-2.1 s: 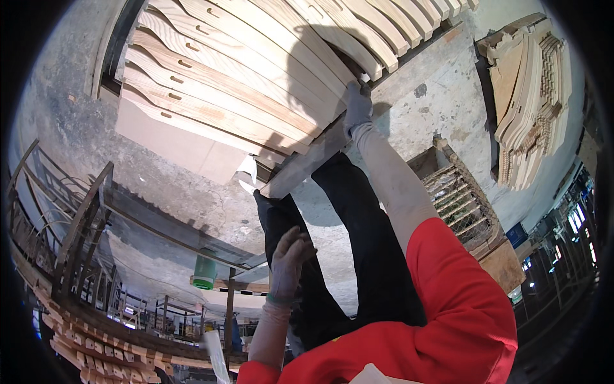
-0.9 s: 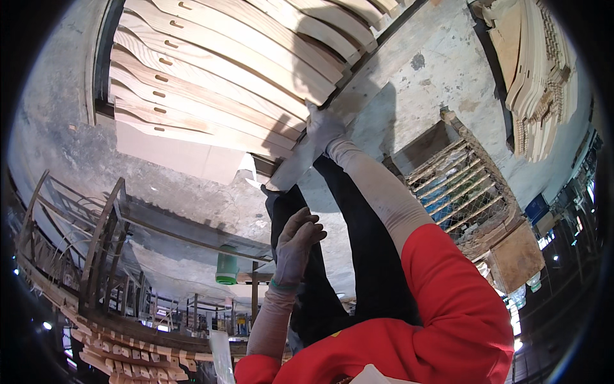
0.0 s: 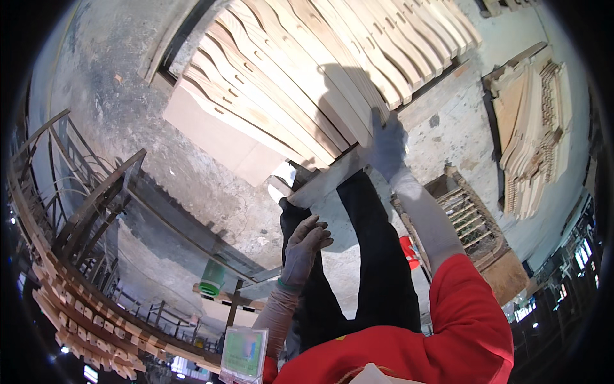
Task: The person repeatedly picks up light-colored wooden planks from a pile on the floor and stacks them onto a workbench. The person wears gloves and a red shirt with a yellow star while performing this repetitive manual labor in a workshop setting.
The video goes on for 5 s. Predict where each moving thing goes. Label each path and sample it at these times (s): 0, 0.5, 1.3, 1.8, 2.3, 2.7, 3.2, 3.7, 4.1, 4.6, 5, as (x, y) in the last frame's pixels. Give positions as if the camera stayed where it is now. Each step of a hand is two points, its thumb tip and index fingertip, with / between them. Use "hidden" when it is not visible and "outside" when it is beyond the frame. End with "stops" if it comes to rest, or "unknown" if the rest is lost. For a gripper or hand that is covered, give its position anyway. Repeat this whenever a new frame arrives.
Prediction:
bundle of three curved wooden planks: (321, 62) (381, 203) outside hidden outside (214, 366) (199, 370) (209, 354) (207, 361) (208, 363) (210, 369)
left hand: (317, 230)/(319, 217) (313, 296)/(316, 274) outside outside outside (203, 379)/(200, 367) (211, 375)/(205, 377) (222, 363)/(220, 360) (227, 362)/(236, 364) (236, 359)/(244, 363) (229, 362)/(234, 364)
right hand: (361, 143)/(377, 106) (430, 267)/(457, 208) outside outside outside/(267, 366) (231, 377)/(237, 370) (198, 374)/(202, 366) (208, 365)/(206, 359) (203, 355)/(204, 350) (165, 344)/(146, 339) (168, 331)/(148, 331)

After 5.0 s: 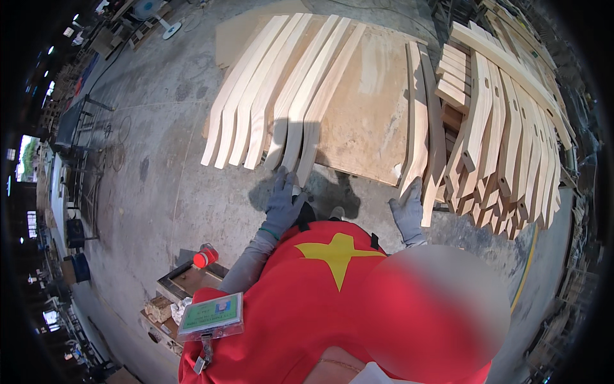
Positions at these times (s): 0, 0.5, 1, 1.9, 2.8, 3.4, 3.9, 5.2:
bundle of three curved wooden planks: (307, 91) (309, 87) (309, 87) (309, 87) (310, 91) (314, 85) (305, 80) (315, 106)
set of four curved wooden planks: (251, 86) (251, 86) (251, 86) (251, 86) (251, 86) (255, 81) (254, 73) (277, 90)
curved light wooden plank: (417, 115) (413, 122) (406, 128) stops
curved light wooden plank: (435, 120) (435, 120) (427, 128) (419, 128) (422, 122) (420, 131) stops
left hand: (305, 197)/(291, 173) (302, 180)/(287, 159) (302, 181)/(287, 157) (304, 183)/(290, 158) (286, 168)/(280, 149) (247, 105)/(229, 92) (244, 112)/(228, 95) (315, 222)/(336, 207)
right hand: (391, 201)/(419, 178) (384, 211)/(408, 188) (394, 215)/(419, 200) (388, 218)/(412, 202) (391, 192)/(423, 178) (307, 111)/(345, 98) (304, 92)/(338, 79) (297, 276)/(312, 273)

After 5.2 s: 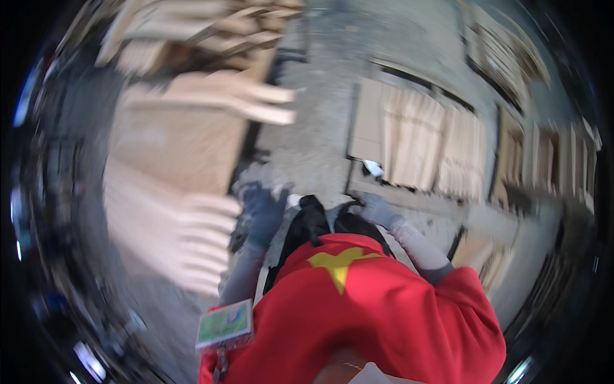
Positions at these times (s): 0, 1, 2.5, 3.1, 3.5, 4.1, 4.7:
pair of slotted wooden planks: hidden (469, 153) (462, 152) (444, 168) (429, 169) (419, 171) (445, 159)
pair of slotted wooden planks: hidden (446, 156) (446, 156) (446, 156) (446, 156) (447, 161) (440, 196)
left hand: (286, 191)/(269, 169) (385, 163)/(378, 138) (412, 205)/(409, 201) (442, 172)/(435, 172) (425, 174)/(420, 178) (418, 182)/(415, 172) (431, 188)/(419, 166)
right hand: (352, 210)/(351, 192) (406, 248)/(407, 243) (433, 171)/(444, 165) (434, 189)/(425, 190) (444, 180)/(449, 177) (446, 165)/(456, 164) (442, 223)/(449, 218)

